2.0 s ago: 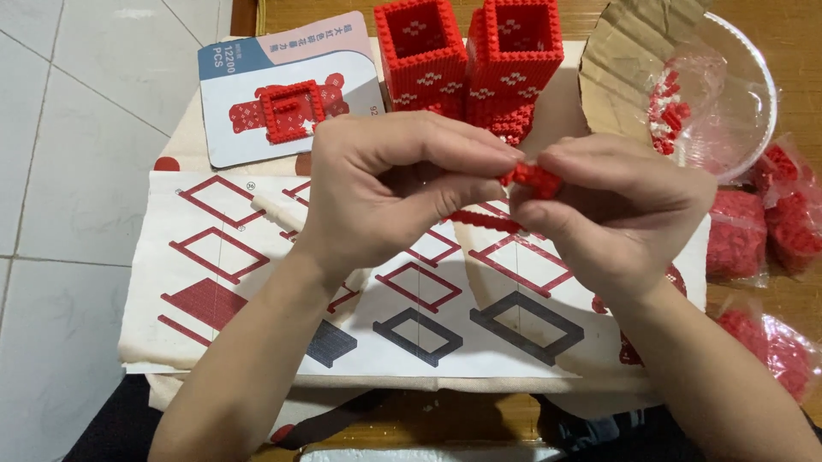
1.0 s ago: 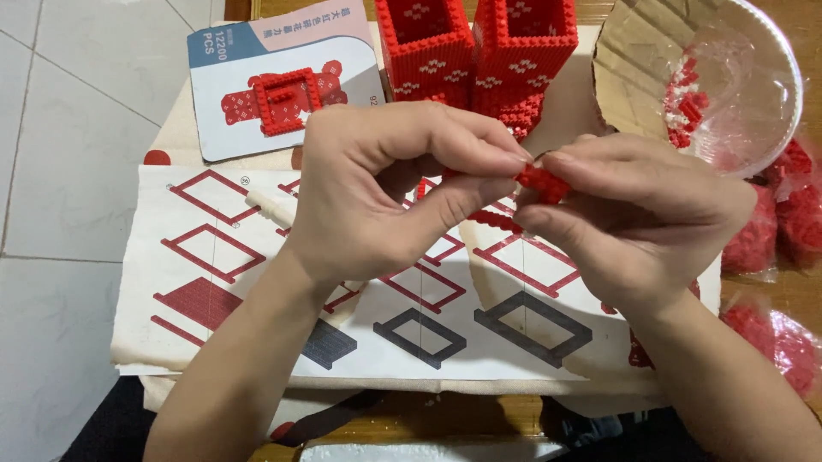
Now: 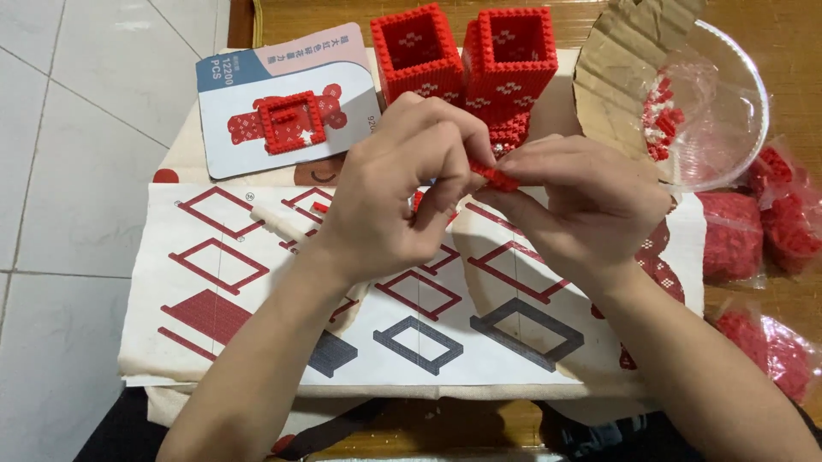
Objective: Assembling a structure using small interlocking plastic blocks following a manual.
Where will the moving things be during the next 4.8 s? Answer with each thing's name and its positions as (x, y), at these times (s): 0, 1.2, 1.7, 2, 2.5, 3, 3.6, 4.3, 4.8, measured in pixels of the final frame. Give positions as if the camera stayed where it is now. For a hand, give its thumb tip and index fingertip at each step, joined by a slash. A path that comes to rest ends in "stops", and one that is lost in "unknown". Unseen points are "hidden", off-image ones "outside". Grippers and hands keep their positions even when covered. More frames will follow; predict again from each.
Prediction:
red rectangular block frame: (485, 187) (487, 202) (518, 202) (521, 209) (518, 201) (523, 183) (526, 152) (531, 174) (522, 196)
small red brick: hidden (424, 186) (478, 156) (480, 175) (477, 174) hidden hidden hidden hidden
small red brick: hidden hidden hidden hidden hidden hidden hidden (438, 180) (465, 170)
left hand: (455, 173)/(438, 203) (424, 203)/(422, 190) (466, 157)/(488, 134) (478, 189)/(474, 161) (479, 191)/(483, 158) (393, 195)/(409, 193) (423, 194)/(434, 190) (443, 185)/(443, 167) (473, 179)/(470, 144)
right hand: (479, 192)/(507, 167) (492, 175)/(504, 159) (535, 170)/(563, 126) (530, 175)/(563, 130) (523, 168)/(541, 137) (544, 148)/(551, 129) (503, 149)/(550, 101) (484, 189)/(552, 140) (478, 208)/(537, 157)

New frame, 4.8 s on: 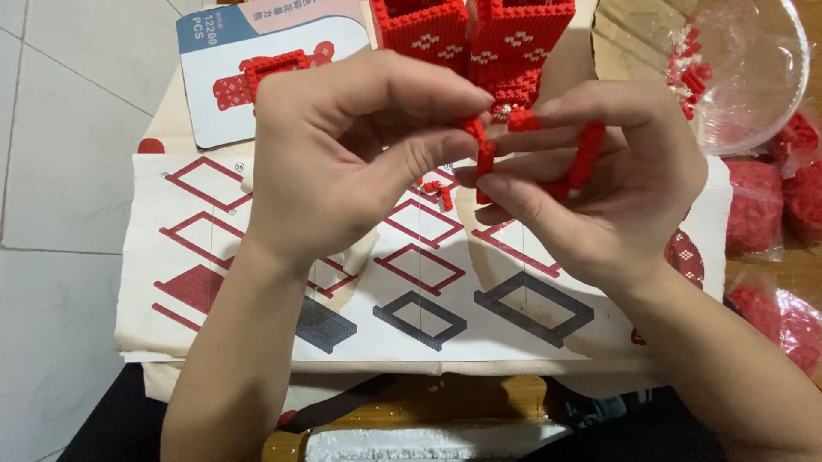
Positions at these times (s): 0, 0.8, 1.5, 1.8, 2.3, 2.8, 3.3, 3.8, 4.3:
red rectangular block frame: (537, 157) (524, 161) (532, 158) (529, 158) (551, 156) (572, 160) (571, 151) (559, 146) (572, 155)
small red brick: (471, 127) (470, 133) (476, 128) (476, 128) (491, 108) (522, 144) (518, 133) (505, 124) (515, 132)
left hand: (480, 137)/(477, 95) (471, 139)/(478, 122) (476, 132)/(484, 115) (477, 134)/(483, 116) (487, 131)/(482, 91) (517, 166)/(507, 134) (505, 138)/(512, 106) (492, 133)/(495, 103) (514, 151)/(507, 114)
right hand: (485, 172)/(555, 110) (462, 176)/(572, 69) (468, 172)/(571, 82) (465, 174)/(553, 91) (564, 121)/(543, 104) (587, 126)/(554, 129) (593, 109)/(556, 116) (583, 106)/(552, 105) (591, 123)/(564, 112)

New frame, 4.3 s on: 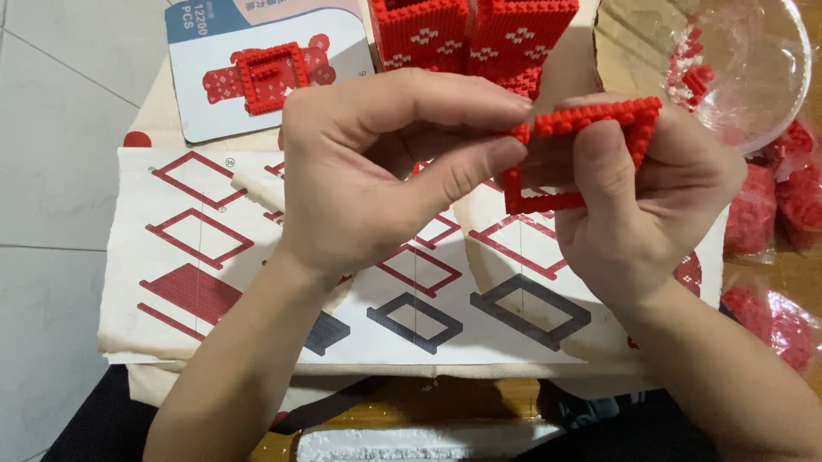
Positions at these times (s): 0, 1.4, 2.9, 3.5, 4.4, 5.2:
red rectangular block frame: (578, 157) (584, 157) (599, 175) (589, 185) hidden (541, 134)
left hand: (518, 152)/(513, 113) (521, 132)/(536, 114) (528, 153)/(535, 131) (524, 150)/(526, 134) (703, 2)/(747, 22) (687, 25)/(697, 32)
right hand: (598, 124)/(568, 111) (592, 148)/(570, 117) (618, 160)/(590, 137) (593, 171)/(570, 141) (505, 148)/(530, 175) (471, 160)/(499, 113)

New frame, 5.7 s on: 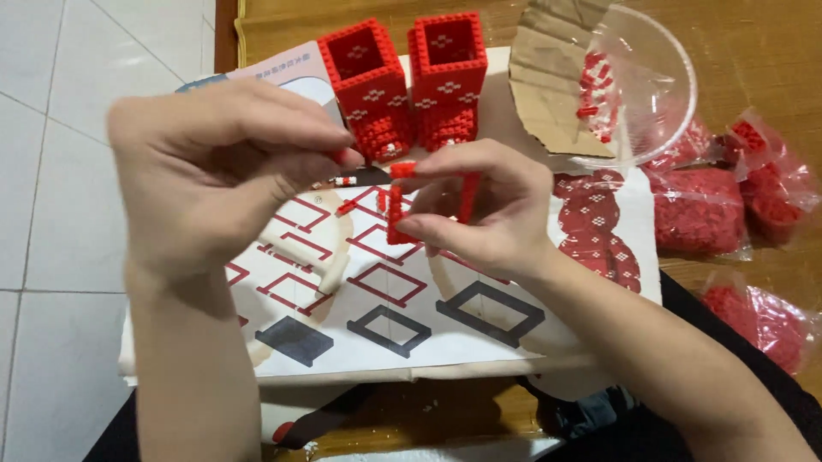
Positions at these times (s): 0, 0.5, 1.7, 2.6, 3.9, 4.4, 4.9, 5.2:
red rectangular block frame: (430, 203) (454, 192) (423, 157) (406, 206) (386, 187) (404, 191) (420, 182) (442, 174)
small red brick: (339, 157) (411, 178) (388, 135) (386, 169) hidden hidden hidden hidden
left hand: (344, 151)/(334, 133) (397, 182)/(397, 181) (383, 137)/(374, 121) (381, 170)/(380, 148) (385, 170)/(393, 159) (344, 150)/(351, 125) (403, 166)/(407, 156) (420, 171)/(425, 157)
right hand: (402, 224)/(419, 169) (421, 215)/(458, 154) (491, 152)/(429, 109) (436, 249)/(439, 197) (450, 206)/(430, 137) (441, 184)/(434, 167) (465, 177)/(451, 152) (483, 160)/(463, 153)

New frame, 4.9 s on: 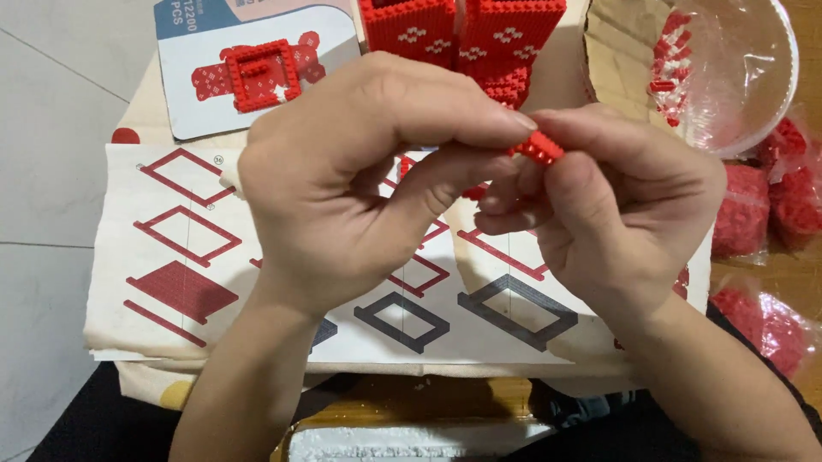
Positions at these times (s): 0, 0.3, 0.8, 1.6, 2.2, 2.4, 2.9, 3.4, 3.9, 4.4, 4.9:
red rectangular block frame: (507, 164) (536, 154) (510, 163) (501, 154) (501, 151) (499, 147) (502, 141) (566, 172) (573, 169) (552, 173) (567, 190)
left hand: (504, 141)/(516, 127) (524, 151)/(535, 129) (519, 159)/(509, 120) (513, 143)/(513, 91) (507, 131)/(539, 77) (498, 122)/(533, 96) (502, 122)/(521, 97) (544, 186)/(546, 138) (551, 181)/(555, 146) (550, 168)/(534, 159) (556, 209)/(539, 178)
right hand: (566, 162)/(542, 124) (594, 141)/(550, 127) (584, 142)/(552, 130) (585, 136)/(552, 123) (567, 131)/(545, 112) (563, 129)/(548, 113) (551, 133)/(546, 110) (626, 173)/(604, 131) (622, 171)/(598, 139) (615, 158)/(577, 138) (631, 190)/(600, 163)

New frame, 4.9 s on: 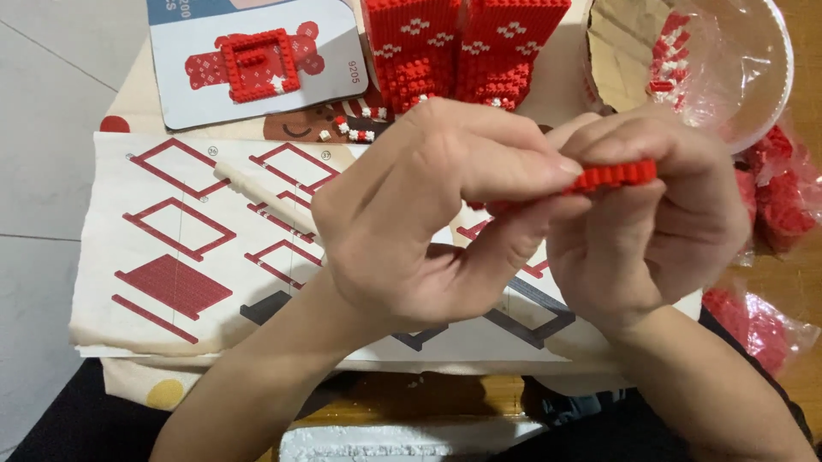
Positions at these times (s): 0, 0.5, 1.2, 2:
red rectangular block frame: (578, 182) (595, 229) (589, 234) (584, 187)
left hand: (569, 200)/(553, 168) (529, 242)/(564, 227) (517, 224)/(563, 235) (559, 233)/(542, 153)
right hand: (641, 183)/(608, 156) (625, 271)/(665, 235) (651, 290)/(655, 258) (651, 187)/(610, 150)

